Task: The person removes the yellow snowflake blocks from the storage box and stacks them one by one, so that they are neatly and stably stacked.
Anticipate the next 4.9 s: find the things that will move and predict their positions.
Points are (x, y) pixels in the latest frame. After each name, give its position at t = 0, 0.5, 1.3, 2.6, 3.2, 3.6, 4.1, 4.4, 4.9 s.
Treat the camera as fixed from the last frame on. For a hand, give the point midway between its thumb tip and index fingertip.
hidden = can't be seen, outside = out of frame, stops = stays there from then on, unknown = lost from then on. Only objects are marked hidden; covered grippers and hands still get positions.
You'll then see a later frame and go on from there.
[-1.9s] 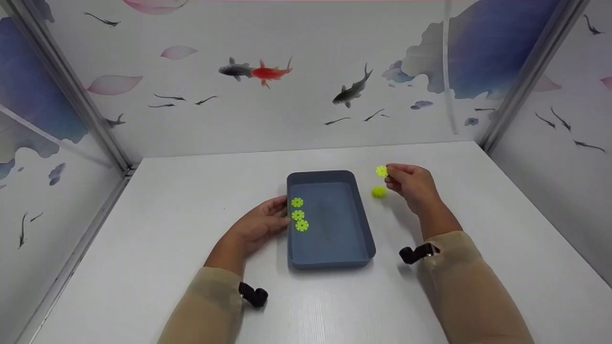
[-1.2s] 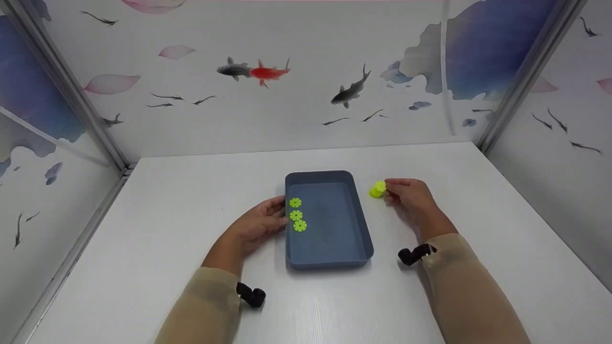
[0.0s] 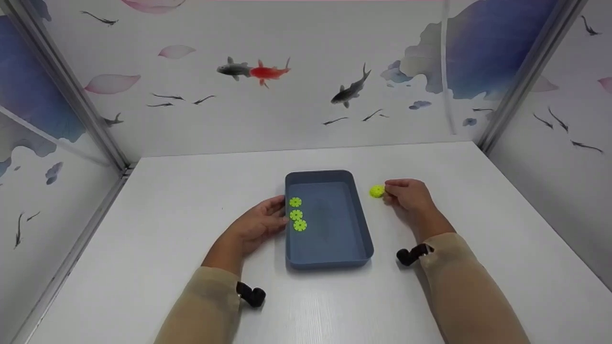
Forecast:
right hand: (390, 187) (382, 175) (338, 164) (299, 189) (300, 198) (301, 199) (302, 200) (302, 199) (303, 191)

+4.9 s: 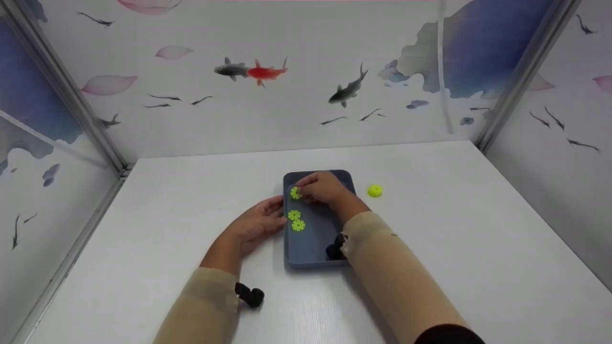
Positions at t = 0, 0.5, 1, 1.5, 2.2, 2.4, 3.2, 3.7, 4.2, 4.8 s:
yellow snowflake block: (295, 193) (297, 177) (320, 166) (351, 167) (373, 171) (376, 175) (377, 187) stops
right hand: (302, 191) (305, 173) (328, 162) (359, 164) (381, 169) (384, 173) (388, 184) (386, 186) (387, 184) (383, 174)

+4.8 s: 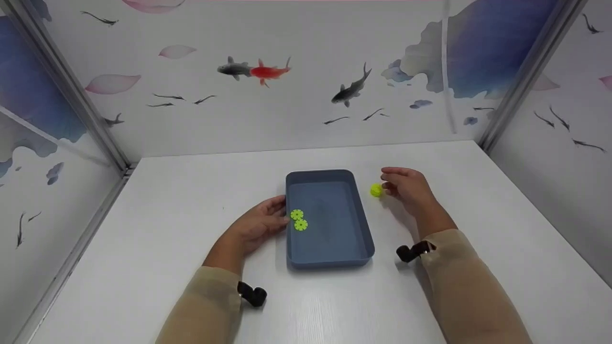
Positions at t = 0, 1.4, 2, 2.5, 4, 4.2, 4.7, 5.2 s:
yellow snowflake block: (296, 214) (296, 214) (296, 214) (296, 214) (298, 209) (298, 208) (296, 205) (293, 192)
right hand: (386, 174) (314, 174) (299, 187) (299, 200) (302, 209) (303, 209) (302, 204) (299, 189)

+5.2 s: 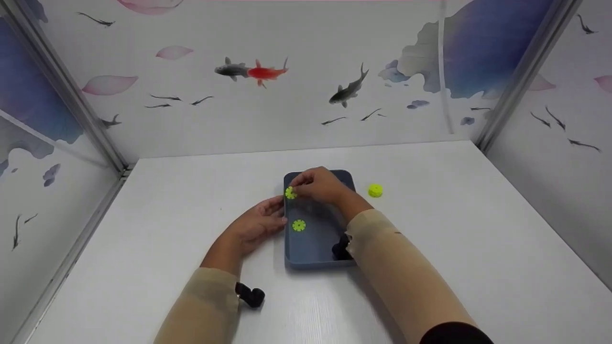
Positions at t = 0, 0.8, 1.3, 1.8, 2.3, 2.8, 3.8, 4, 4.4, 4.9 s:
yellow snowflake block: (291, 193) (329, 165) (360, 165) (376, 169) (379, 182) (377, 187) stops
right hand: (297, 189) (337, 163) (367, 162) (385, 167) (389, 179) (388, 183) (386, 173) (377, 168) (354, 166) (312, 179)

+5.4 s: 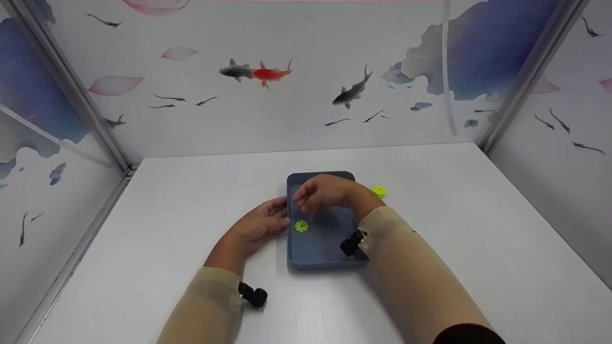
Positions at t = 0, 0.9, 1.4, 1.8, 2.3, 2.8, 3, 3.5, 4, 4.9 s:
yellow snowflake block: (301, 226) (301, 226) (302, 224) (299, 220) (299, 204) (323, 172) (340, 169) (378, 166) (383, 180) (380, 189)
right hand: (305, 207) (309, 224) (308, 223) (306, 220) (305, 200) (330, 170) (347, 166) (384, 165) (391, 178) (390, 186)

